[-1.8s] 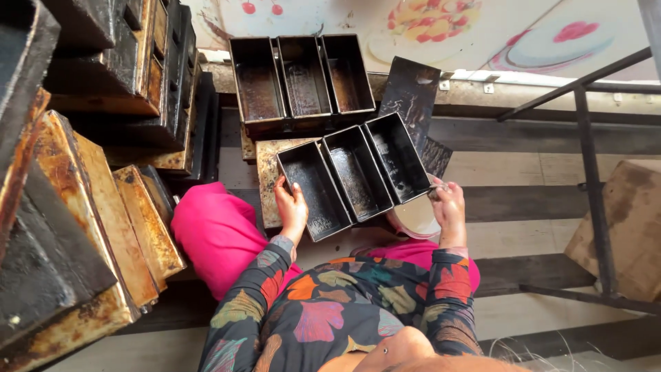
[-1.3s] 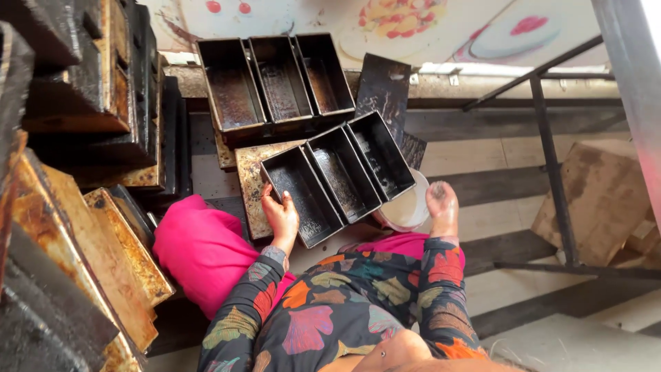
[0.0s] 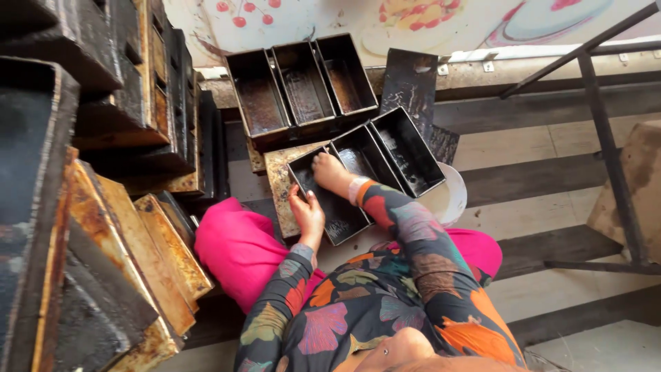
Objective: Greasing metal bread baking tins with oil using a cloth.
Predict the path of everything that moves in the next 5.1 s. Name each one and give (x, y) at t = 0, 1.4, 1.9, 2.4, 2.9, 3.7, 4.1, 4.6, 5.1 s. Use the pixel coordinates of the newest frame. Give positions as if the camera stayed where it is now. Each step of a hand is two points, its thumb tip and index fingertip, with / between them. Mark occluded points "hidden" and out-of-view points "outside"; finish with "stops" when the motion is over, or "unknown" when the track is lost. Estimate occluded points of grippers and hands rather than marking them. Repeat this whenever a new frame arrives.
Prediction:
black three-compartment bread tin: (366, 174) (365, 172) (374, 176) (378, 183) (379, 179) (379, 177) (382, 179) (381, 177) (378, 173)
small oily cloth: hidden (334, 230) (300, 177) hidden hidden (328, 179) (326, 174) (323, 169) hidden
left hand: (310, 190)/(296, 184) (308, 193)/(293, 180) (321, 206)/(302, 181) (326, 211)/(309, 188) stops
right hand: (320, 181)/(324, 178) (339, 237)/(325, 216) (300, 171)/(297, 170) (339, 244)/(336, 238) (310, 182)/(305, 178) (330, 182)/(327, 175) (310, 170)/(309, 170) (322, 164)/(323, 162) (316, 188)/(318, 171)

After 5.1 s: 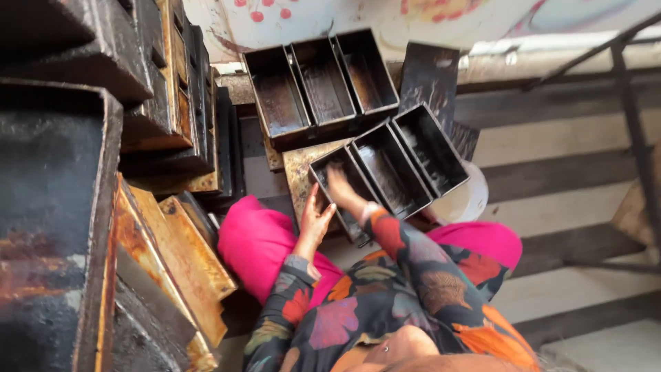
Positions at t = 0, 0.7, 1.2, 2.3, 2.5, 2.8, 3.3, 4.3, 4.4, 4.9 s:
black three-compartment bread tin: (388, 172) (385, 176) (380, 173) (394, 118) stops
small oily cloth: hidden hidden hidden (461, 162) (473, 158) (478, 168) (492, 174) hidden hidden hidden
dark grey metal tin lid: (45, 243) (45, 243) (45, 243) hidden hidden (440, 55) (387, 137) (378, 183) (381, 176) (375, 179)
right hand: (325, 186)/(327, 168) (332, 184)/(333, 183) (347, 234)/(344, 232) (475, 155)/(472, 148) (486, 153)/(484, 146) (499, 161)/(496, 157) (505, 169)/(504, 166) (381, 156)/(388, 136) (351, 168)/(352, 147) (405, 143)/(416, 126)

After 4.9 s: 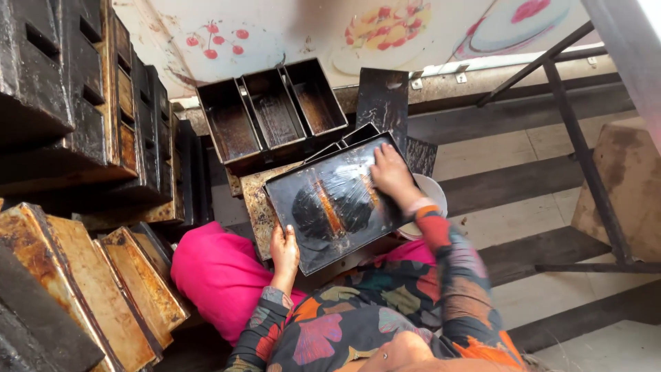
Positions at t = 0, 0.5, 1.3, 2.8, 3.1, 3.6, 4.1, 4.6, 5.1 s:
small oily cloth: hidden hidden hidden (475, 207) (478, 217) (479, 213) (471, 207) (460, 201) (451, 196)
dark grey metal tin lid: (343, 202) (340, 200) (338, 198) (334, 159) (364, 155) (327, 185) (333, 191) (342, 187) (343, 181)
left hand: (289, 224)/(283, 212) (283, 223)/(278, 211) (286, 221)/(284, 211) (286, 215)/(275, 200) (339, 201)/(349, 197) (282, 217)/(297, 208) (293, 226)/(310, 219) (309, 219)/(322, 218) (327, 200)/(335, 204)
right hand: (364, 166)/(374, 148) (340, 240)/(326, 224) (372, 234)/(361, 229) (473, 211)/(481, 196) (481, 221)/(489, 208) (482, 220)/(491, 209) (473, 211)/(483, 200) (461, 203)/(469, 193) (453, 196)/(461, 188)

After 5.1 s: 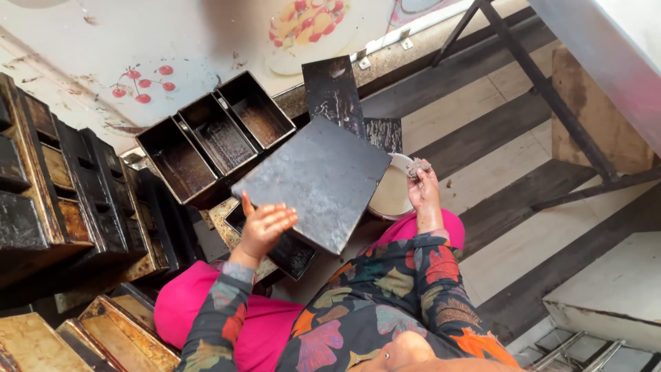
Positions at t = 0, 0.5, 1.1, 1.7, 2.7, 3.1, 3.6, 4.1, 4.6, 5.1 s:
black three-compartment bread tin: (289, 250) (289, 250) hidden hidden hidden hidden hidden (307, 244) (303, 253) (299, 260)
small oily cloth: (418, 168) (419, 167) (395, 187) (379, 195) stops
dark grey metal tin lid: (313, 184) (312, 186) (295, 204) (294, 205) (305, 211) (304, 206) (301, 209) (278, 207) (266, 213) (273, 214)
left hand: (288, 216)/(296, 218) (287, 227)/(293, 230) (245, 252)/(234, 232) (244, 242)/(234, 244) (251, 252)/(246, 253) (250, 249)/(240, 253) (318, 271)/(314, 243) (279, 262)/(286, 235) (370, 181)/(360, 153) (324, 201)/(318, 184)
right hand: (419, 168)/(425, 159) (420, 170)/(426, 160) (397, 179)/(394, 174) (369, 168)/(372, 170) (375, 181)/(374, 181) (374, 174)/(372, 175) (376, 175)/(380, 186) (362, 195)/(365, 209) (366, 200)/(365, 209) (362, 202)/(361, 209)

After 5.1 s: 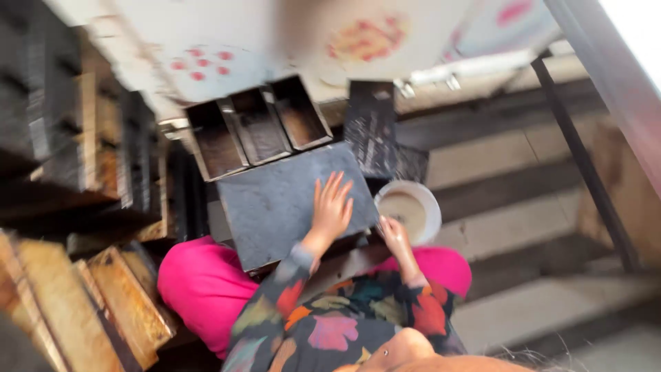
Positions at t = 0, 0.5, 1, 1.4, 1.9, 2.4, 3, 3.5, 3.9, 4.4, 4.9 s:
small oily cloth: (399, 220) (399, 220) (399, 220) (399, 220) (401, 223) (406, 218) (412, 212) (438, 186) (441, 192) (429, 200) (445, 200)
dark grey metal tin lid: (296, 204) (242, 190) stops
rusty golden-brown metal tin lid: hidden outside (48, 268) (301, 184) (303, 201) (289, 203) (297, 204) (301, 204) (305, 205) (309, 204) (312, 208)
left hand: (349, 204)/(349, 187) outside (294, 325)/(289, 332) (398, 225)/(394, 225) (378, 227)/(379, 216) (253, 229)/(242, 216) (257, 228)/(247, 219) (257, 227)/(247, 220) (257, 228)/(248, 221) stops
right hand: (382, 219)/(379, 226) (381, 212)/(379, 204) (408, 207)/(404, 202) (436, 210)/(434, 206) (405, 213)/(409, 210) (379, 218)/(378, 220) (416, 198)/(417, 197) (440, 179)/(435, 190) (445, 183)/(445, 198) (432, 198)/(432, 186) (466, 188)/(451, 179)

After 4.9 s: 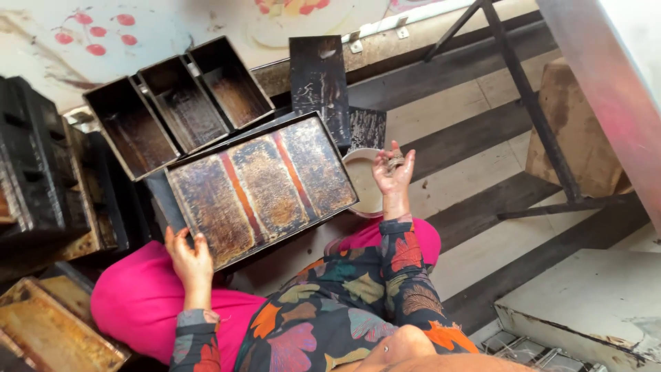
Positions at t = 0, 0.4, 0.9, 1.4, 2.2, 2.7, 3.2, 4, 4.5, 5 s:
small oily cloth: (393, 163) (322, 177) hidden hidden hidden hidden (337, 194) (357, 192) (369, 191) hidden
rusty golden-brown metal tin lid: (261, 190) (272, 192) (272, 189) (272, 192) (268, 192) (269, 187) (261, 189) (282, 199) (234, 124) (215, 110)
left hand: (200, 234)/(186, 229) (211, 235)/(197, 230) (209, 234)/(195, 228) (209, 235)/(199, 231) (205, 235)/(196, 229) (207, 233)/(197, 227) (203, 234)/(193, 228) (214, 240)/(201, 231) (146, 182)/(111, 169) (133, 133)/(141, 127)
right hand: (411, 148)/(395, 142) (303, 186)/(308, 158) (245, 213)/(233, 198) (215, 192)/(226, 175) (212, 226)/(201, 219) (284, 219)/(281, 201) (328, 216)/(336, 213) (355, 182)/(358, 179) (326, 111)/(330, 107) (284, 66)/(278, 68)

